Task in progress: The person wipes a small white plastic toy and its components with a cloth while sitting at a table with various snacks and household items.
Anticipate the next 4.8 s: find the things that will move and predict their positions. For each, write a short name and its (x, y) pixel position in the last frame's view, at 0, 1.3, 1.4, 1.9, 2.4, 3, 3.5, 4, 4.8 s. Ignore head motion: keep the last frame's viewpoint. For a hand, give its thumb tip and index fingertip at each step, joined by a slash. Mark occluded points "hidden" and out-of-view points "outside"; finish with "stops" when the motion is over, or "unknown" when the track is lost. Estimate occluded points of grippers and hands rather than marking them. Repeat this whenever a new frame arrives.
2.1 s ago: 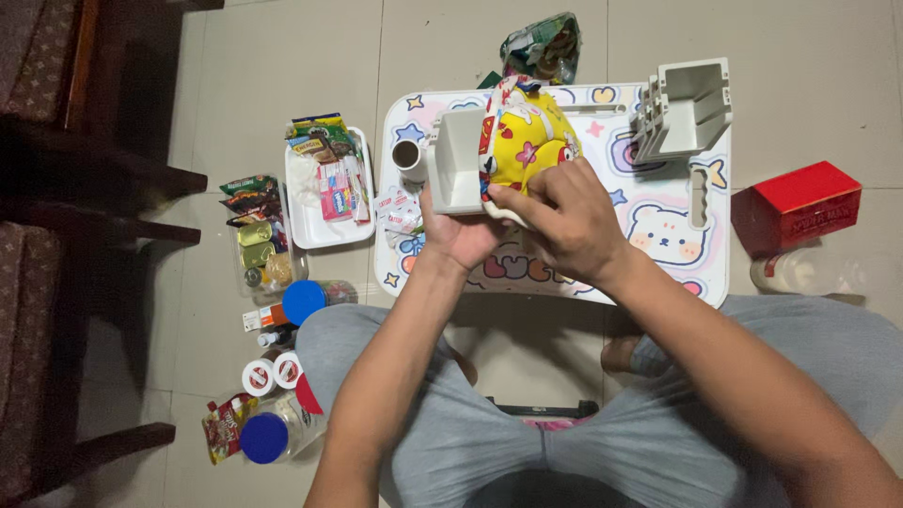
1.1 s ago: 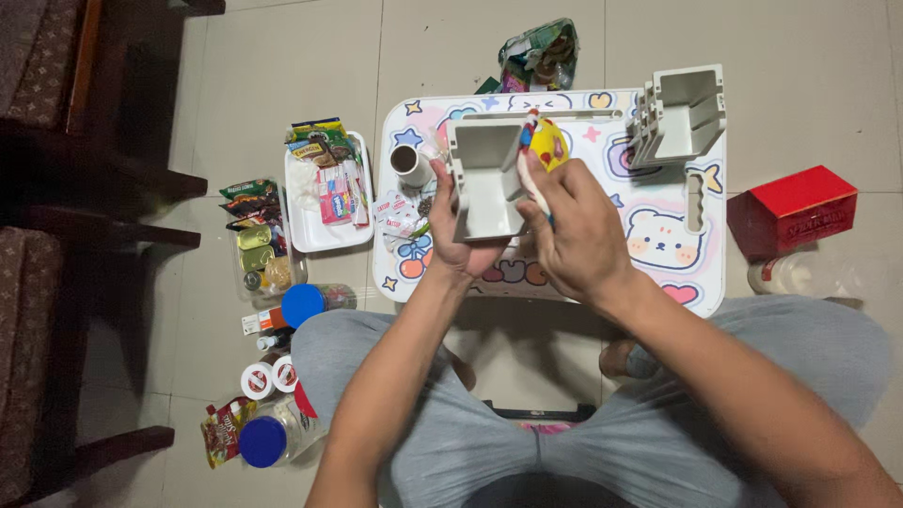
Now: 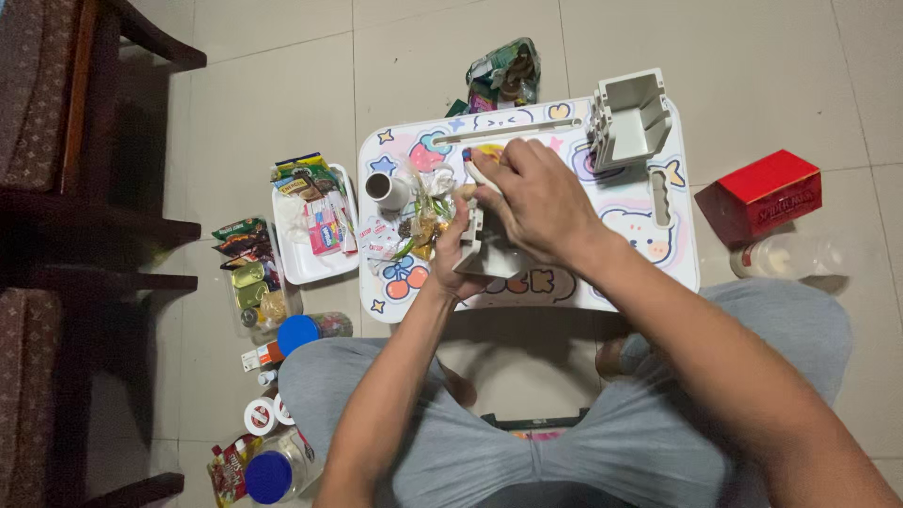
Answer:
white ribbed plastic holder: (487, 247) (489, 233) (475, 239) (442, 197) (445, 187) (449, 190) (481, 202) (486, 195) (456, 175)
yellow patterned cloth with grey quilted back: (484, 155) (493, 151) (492, 161) (506, 173) (525, 225) (521, 222) (525, 222) (530, 175) (505, 168)
left hand: (459, 204)/(501, 202) (456, 193)/(493, 193) (457, 192)/(487, 190) (405, 186)/(457, 170) (396, 196)/(426, 175) (429, 216)/(412, 179) (431, 216)/(432, 186) (479, 248)/(482, 197) (464, 208)/(456, 179)
right hand: (475, 201)/(472, 161) (481, 186)/(481, 153) (468, 195)/(469, 157) (502, 196)/(502, 183) (546, 152)/(529, 182) (554, 156)/(526, 176) (558, 156)/(525, 170) (539, 164)/(533, 138) (492, 223)/(495, 183)

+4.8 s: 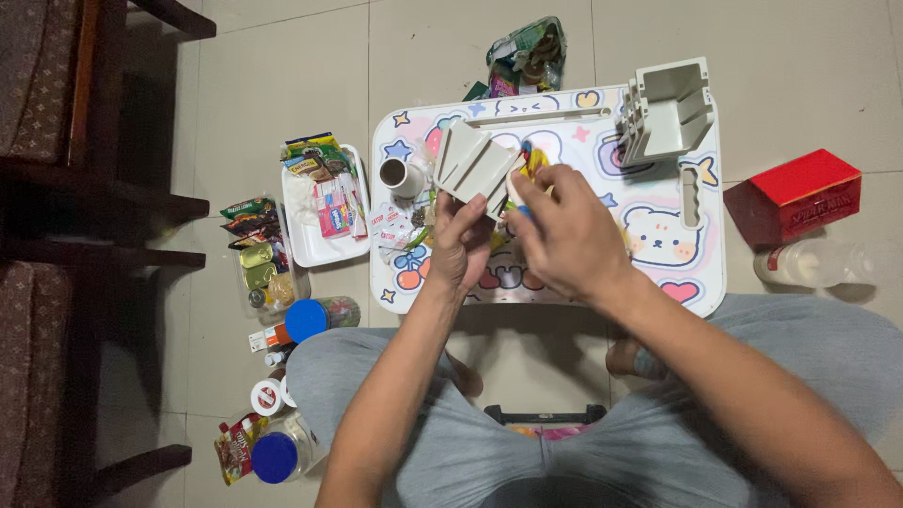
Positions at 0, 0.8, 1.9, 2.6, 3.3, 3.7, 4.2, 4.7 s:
white ribbed plastic holder: (474, 167) (460, 171) (485, 194) (478, 173) (489, 171) (487, 170) (490, 164) (490, 163)
yellow patterned cloth with grey quilted back: (531, 164) (550, 216) (541, 227) (607, 151) (643, 193) (661, 193) (636, 208) (644, 209)
left hand: (482, 203)/(474, 170) (464, 209)/(453, 163) (525, 235)/(479, 191) (484, 208)/(469, 182) (501, 205)/(475, 179) (498, 202)/(475, 183) (498, 197)/(476, 177) (496, 194)/(474, 172)
right hand: (513, 222)/(518, 179) (607, 130)/(581, 143) (534, 223)/(541, 192) (552, 208)/(518, 192) (528, 237)/(533, 213) (546, 209)/(536, 200) (523, 219)/(523, 213) (543, 205)/(530, 195)

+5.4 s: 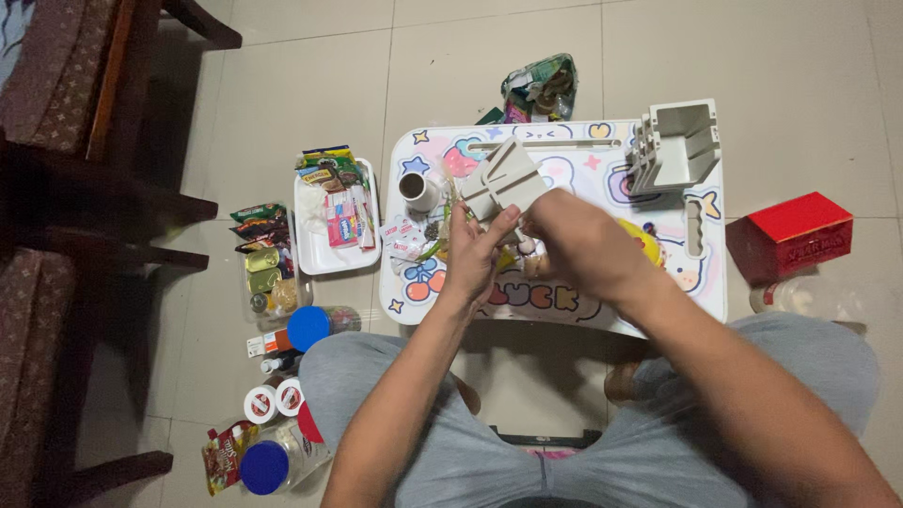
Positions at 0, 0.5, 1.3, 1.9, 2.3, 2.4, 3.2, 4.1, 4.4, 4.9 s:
white ribbed plastic holder: (504, 181) (499, 181) (497, 176) (493, 176) (492, 173) (494, 172) (499, 188) (485, 187) (484, 188) (495, 196)
yellow patterned cloth with grey quilted back: (642, 246) (543, 211) (536, 252) (660, 238) (525, 229) (532, 240) (635, 236) (542, 188) (540, 192) (573, 173)
left hand: (511, 214)/(490, 188) (510, 210)/(482, 195) (499, 214)/(480, 183) (498, 215)/(479, 186) (498, 210)/(477, 183) (500, 211)/(479, 183) (478, 204)/(463, 171) (485, 208)/(472, 184) stops
right hand: (535, 228)/(538, 214) (544, 220)/(546, 208) (543, 218)/(546, 204) (551, 214)/(548, 205) (539, 233)/(545, 220) (542, 220)/(545, 209) (537, 258)/(524, 217) (514, 247)/(511, 226) (518, 255)/(508, 228) (535, 216)/(536, 200)

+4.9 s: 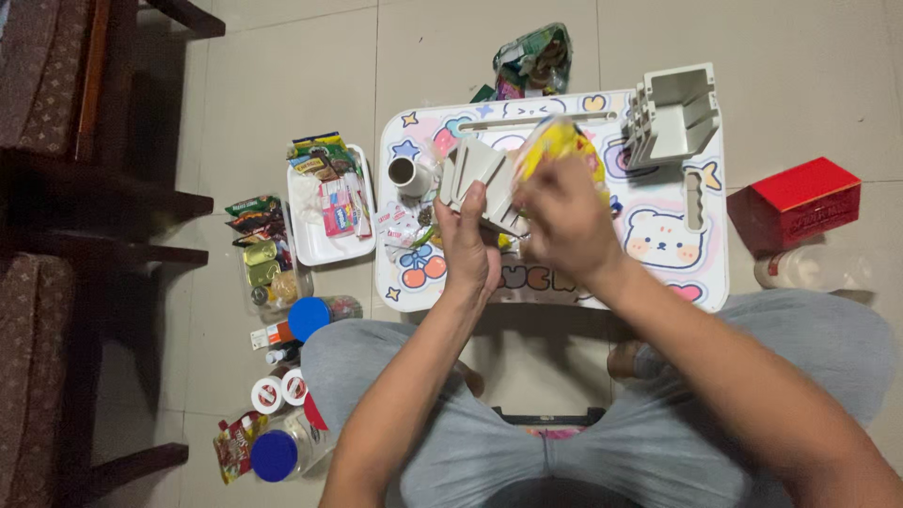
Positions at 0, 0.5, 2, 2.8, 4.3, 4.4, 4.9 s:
yellow patterned cloth with grey quilted back: (560, 152) (537, 150) (585, 204) (586, 205) hidden (642, 195) (654, 206)
left hand: (475, 188)/(461, 171) (488, 193)/(461, 173) (481, 186)/(463, 169) (477, 186)/(457, 171) (508, 192)/(473, 168) (508, 191)/(480, 173) (503, 187)/(487, 168)
right hand: (523, 199)/(523, 183) (528, 220)/(514, 197) (523, 236)/(511, 218) (527, 234)/(510, 214) (537, 202)/(540, 186) (546, 205)/(539, 190) (525, 233)/(537, 199)

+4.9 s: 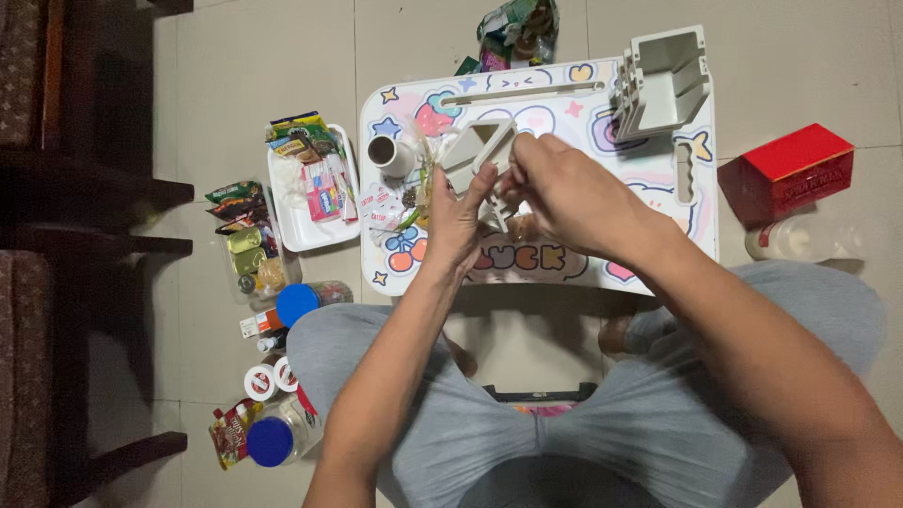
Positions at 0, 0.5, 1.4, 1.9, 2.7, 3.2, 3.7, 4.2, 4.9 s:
white ribbed plastic holder: (477, 158) (490, 172) (481, 164) (478, 164) (474, 159) (480, 163) (480, 161) (485, 167) (484, 174)
yellow patterned cloth with grey quilted back: (646, 179) (658, 191) (634, 189) (508, 164) (494, 178) (534, 135) (508, 172) (522, 160) (601, 265)
left hand: (490, 166)/(473, 146) (466, 162)/(476, 148) (463, 165)/(457, 147) (459, 165)/(456, 148) (460, 167)/(451, 149) (467, 167)/(454, 150) (474, 167)/(465, 150) (473, 168)/(465, 154) (481, 169)/(471, 160)
right hand: (514, 212)/(525, 176) (522, 220)/(536, 173) (530, 183)/(534, 164) (509, 178)/(521, 175) (501, 192)/(511, 191) (521, 157)/(530, 156) (506, 185)/(530, 185) (516, 160)/(532, 163) (508, 185)/(532, 184)

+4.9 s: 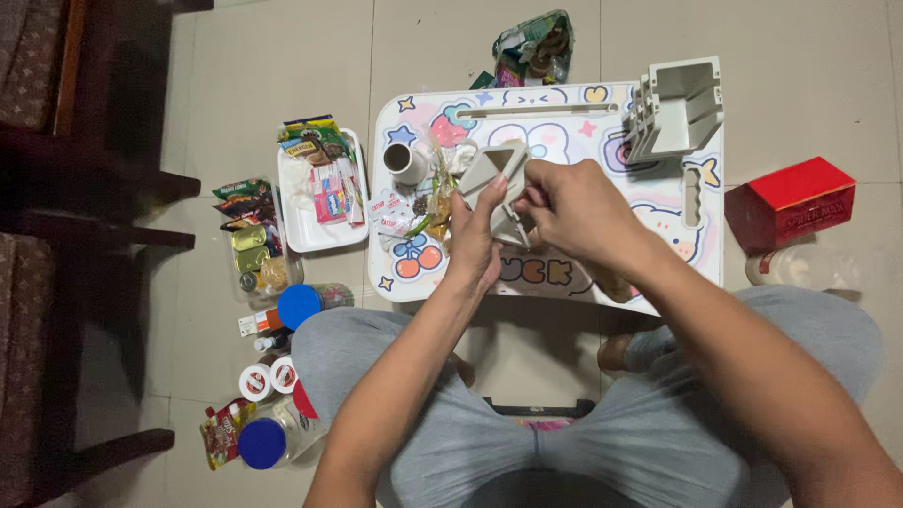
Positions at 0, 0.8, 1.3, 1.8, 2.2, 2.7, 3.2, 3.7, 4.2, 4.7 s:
white ribbed plastic holder: (497, 185) (497, 190) (493, 183) (495, 177) (490, 179) (495, 180) (482, 168) (491, 175) (487, 162) (495, 184)
yellow patterned cloth with grey quilted back: (610, 279) (563, 197) (532, 142) (543, 133) (535, 138) (552, 131) (542, 149) (542, 149) (539, 155) (564, 206)
left hand: (496, 180)/(484, 170) (502, 178)/(487, 172) (475, 178)/(461, 157) (475, 177)/(473, 159) (475, 177)/(465, 155) (478, 184)/(462, 161) (476, 179)/(466, 163) (467, 177)/(459, 167) (473, 173)/(455, 159) (468, 173)/(467, 152)
right hand: (522, 197)/(545, 197) (529, 212)/(527, 189) (528, 170)/(527, 158) (520, 177)/(520, 172) (531, 169)/(530, 160) (522, 182)/(520, 173) (511, 204)/(513, 191) (537, 182)/(539, 165) (527, 209)/(513, 194) (587, 131)/(581, 126)

